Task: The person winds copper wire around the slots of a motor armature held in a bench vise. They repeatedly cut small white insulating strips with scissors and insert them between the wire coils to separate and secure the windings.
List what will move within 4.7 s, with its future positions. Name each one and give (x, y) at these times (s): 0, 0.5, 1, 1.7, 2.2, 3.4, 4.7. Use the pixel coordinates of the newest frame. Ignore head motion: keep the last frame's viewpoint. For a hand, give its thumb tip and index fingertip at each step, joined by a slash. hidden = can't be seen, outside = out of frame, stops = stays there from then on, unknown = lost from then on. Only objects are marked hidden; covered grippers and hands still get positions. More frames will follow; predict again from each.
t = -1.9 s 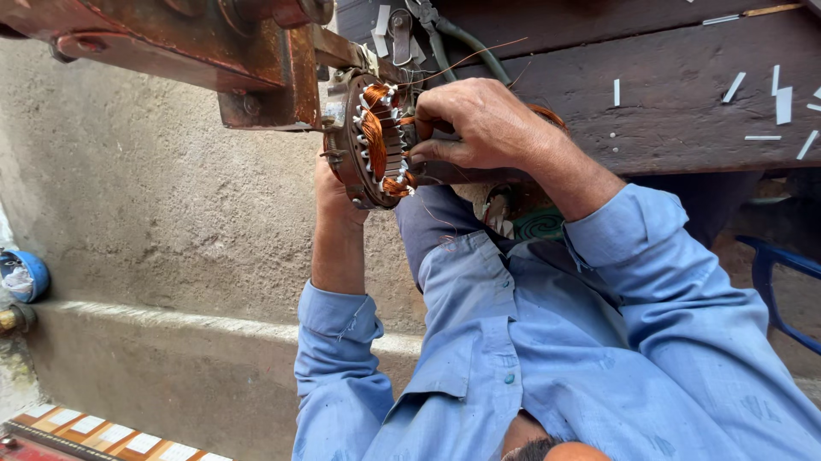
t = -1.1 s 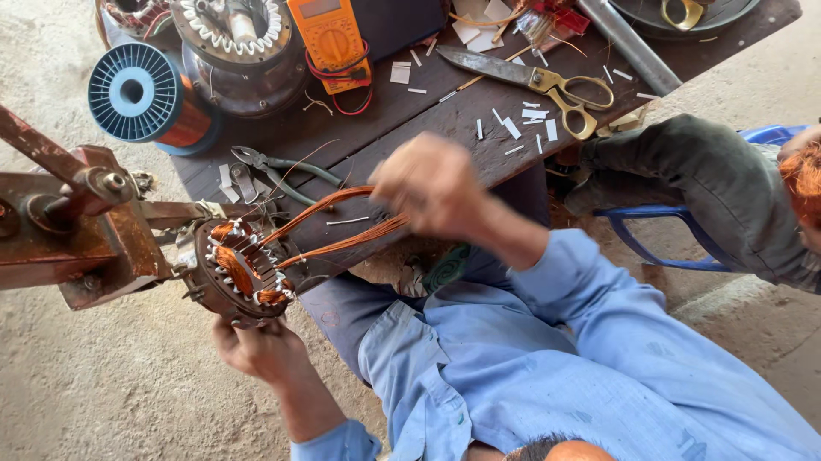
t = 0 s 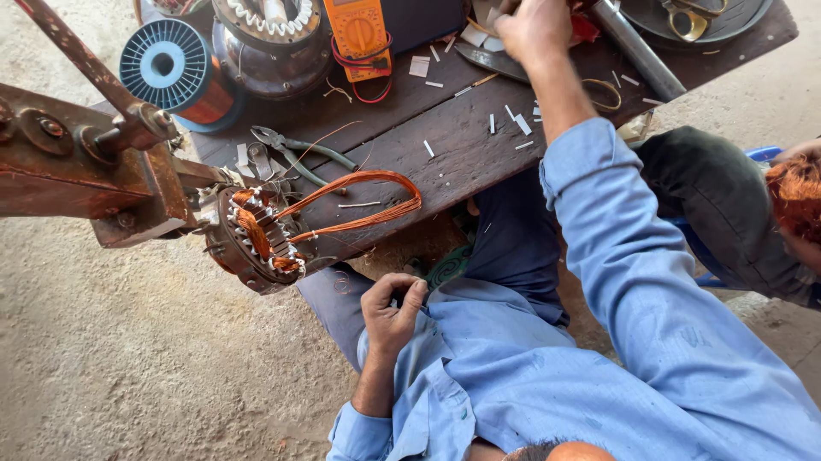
brass-handled scissors: (526, 73) (526, 73) (553, 87) (511, 225) (508, 223) (512, 227) (512, 219)
white insulating paper piece: (498, 18) (466, 178) (468, 171) (474, 169) (473, 169) (465, 166) (463, 175)
left hand: (424, 284)/(420, 283) (477, 203)/(450, 161) (468, 178)/(460, 165) (475, 171)/(469, 155) (476, 173)/(470, 158) (466, 168)/(456, 147) (464, 175)/(460, 156)
right hand: (487, 8)/outside (474, 170)/(464, 159) (586, 129)/(588, 116) (513, 283)/(514, 279) (498, 276)/(505, 275) (521, 283)/(515, 281) (509, 268)/(515, 270)

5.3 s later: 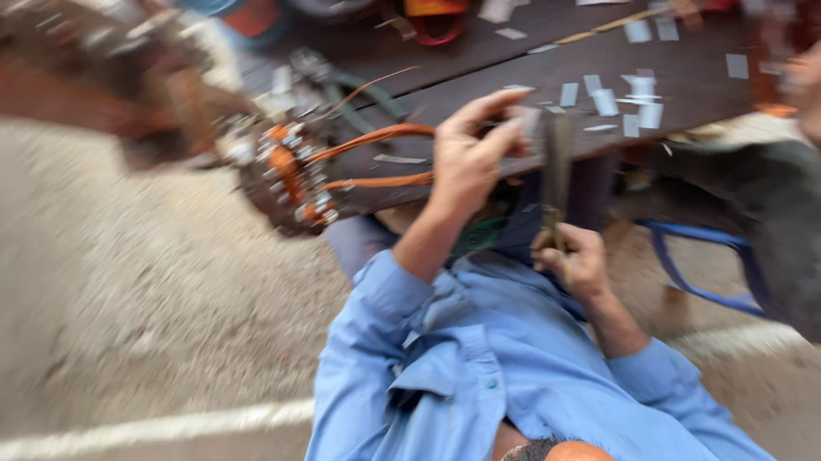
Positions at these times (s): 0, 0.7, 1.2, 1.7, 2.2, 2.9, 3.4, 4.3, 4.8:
brass-handled scissors: (554, 205) (546, 214) (546, 213) (547, 211) (548, 205) (621, 105) (615, 42) stops
white insulating paper piece: (523, 124) (526, 126) (527, 126) (528, 127) (532, 125) (497, 203) (460, 211) (451, 240) (418, 233)
left hand: (516, 123)/(520, 95) (520, 128)/(520, 108) (525, 130)/(523, 112) (524, 132)/(524, 113) (527, 124)/(529, 109) (493, 204)/(508, 188) (460, 218)/(457, 194) (455, 263)/(449, 245) (423, 252)/(418, 237)
right hand: (543, 253)/(536, 247) (529, 261)/(542, 252) (523, 257)/(538, 256) (524, 256)/(539, 259) (531, 243)/(541, 253) (604, 159)/(646, 148) (473, 235)/(466, 210) (454, 254)/(454, 239) (427, 250)/(422, 230)

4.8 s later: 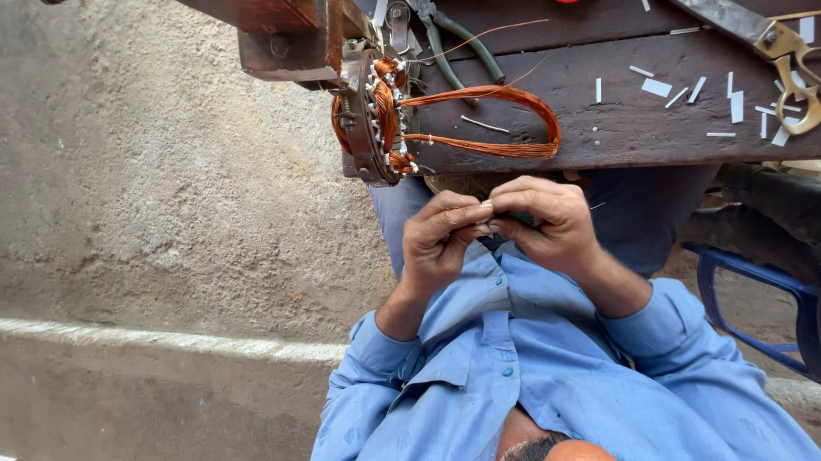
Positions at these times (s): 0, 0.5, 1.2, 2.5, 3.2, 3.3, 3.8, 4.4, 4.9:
white insulating paper piece: (486, 206) (470, 217) (424, 117) (406, 105) (398, 104) hidden hidden hidden hidden
white insulating paper strip: (657, 87) (657, 87) (657, 87) (657, 87) (657, 87) (657, 87) (657, 87) (608, 183) (524, 223)
left hand: (486, 227)/(486, 210) (467, 233)/(465, 221) (341, 173)/(344, 162) (375, 127)/(374, 118) (377, 127)/(370, 112) (372, 127)/(366, 105) (368, 187)/(365, 184) (516, 237)/(515, 223) (510, 210)/(513, 196)
right hand: (490, 225)/(492, 204) (471, 232)/(474, 216) (437, 126)/(445, 115) (418, 118)/(414, 107) (426, 120)/(403, 109) (426, 121)/(403, 106) (651, 104)/(665, 79) (608, 184)/(608, 179) (530, 236)/(533, 222)

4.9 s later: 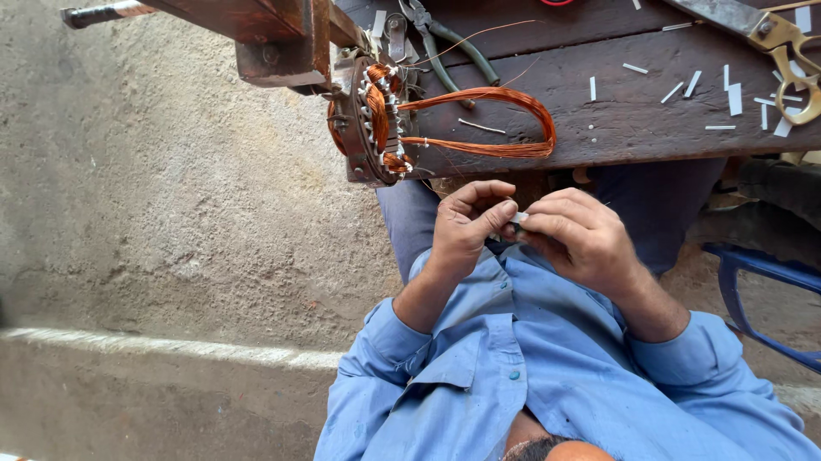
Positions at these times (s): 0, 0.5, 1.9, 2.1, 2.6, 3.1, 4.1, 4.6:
white insulating paper strip: (520, 219) (522, 222) (521, 210) (520, 211) (520, 207) (503, 219) (407, 140) (404, 144)
left hand: (509, 209)/(512, 196) (513, 228)/(524, 218) (502, 224)/(513, 203) (500, 224)/(511, 205) (494, 218)/(508, 200) (481, 216)/(484, 204) (370, 179)/(368, 163) (379, 180)/(375, 161)
right hand: (527, 232)/(528, 218) (529, 228)/(531, 216) (527, 228)/(523, 207) (527, 226)/(523, 208) (518, 224)/(518, 203) (501, 230)/(501, 214) (417, 148)/(418, 136) (419, 148)/(413, 138)

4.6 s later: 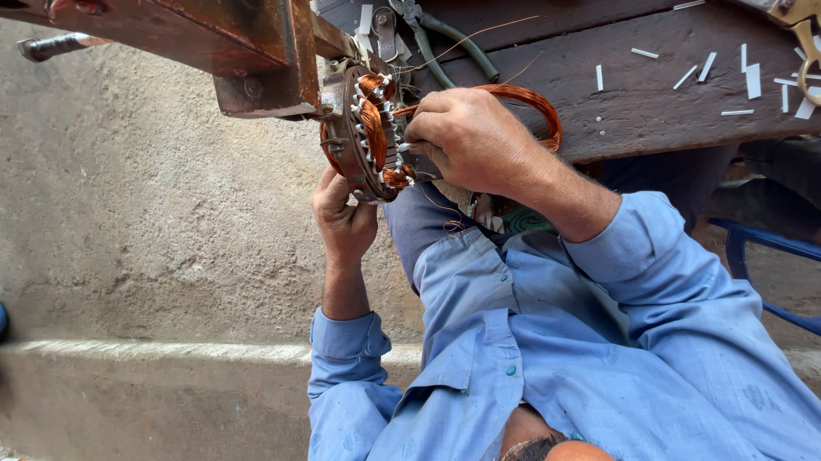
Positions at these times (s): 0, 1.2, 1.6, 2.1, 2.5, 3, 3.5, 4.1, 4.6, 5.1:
looped copper wire coil: (507, 106) (507, 106) (507, 106) (507, 106) (507, 106) (456, 112) (497, 116) (461, 97) (424, 116) (427, 140)
left hand: (379, 181)/(373, 162) (373, 187)/(381, 171) (374, 180)/(377, 169) (377, 174)/(374, 159) (374, 156)/(378, 138) (467, 228)/(470, 218) (493, 135)/(478, 79) (466, 132)/(462, 122) (475, 145)/(436, 116) (329, 185)/(344, 178)
right hand: (419, 147)/(413, 138) (420, 159)/(413, 144) (429, 170)/(406, 148) (423, 168)/(405, 145) (428, 164)/(405, 139) (469, 99)/(462, 63) (504, 102)/(497, 89) (459, 73)/(456, 56) (415, 104)/(407, 99) (394, 104)/(402, 101)

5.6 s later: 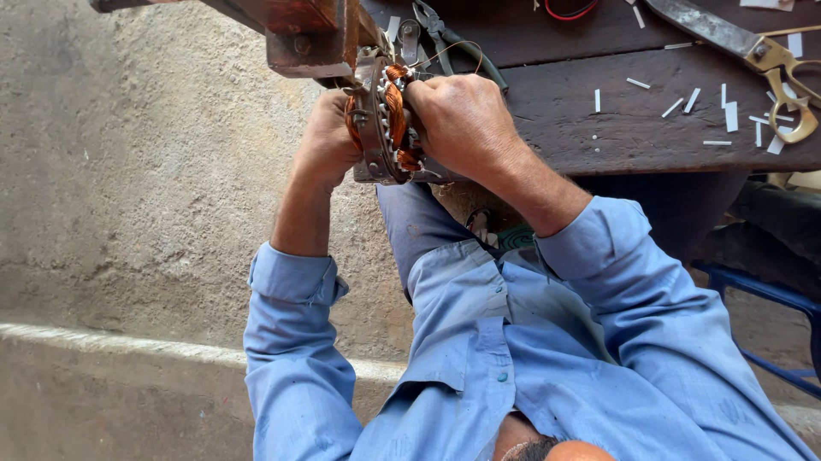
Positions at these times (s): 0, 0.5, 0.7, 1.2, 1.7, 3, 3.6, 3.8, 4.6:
looped copper wire coil: (413, 122) (433, 130) (434, 133) (435, 124) (431, 119) (428, 118) (426, 125) (422, 125) (424, 115)
left hand: (396, 130)/(393, 122) (398, 131)/(398, 123) (396, 135)/(396, 127) (393, 140)/(396, 131) (398, 138)/(391, 126) (390, 159)/(379, 139) (367, 158)/(362, 151) (361, 164)/(358, 155) (383, 164)/(375, 149)
right hand: (418, 114)/(427, 107) (447, 101)/(439, 86) (458, 111)/(453, 102) (442, 148)/(436, 129) (423, 163)/(420, 148) (417, 164)/(418, 145) (414, 170)/(413, 143) (409, 168)/(412, 148) (416, 165)/(417, 149)

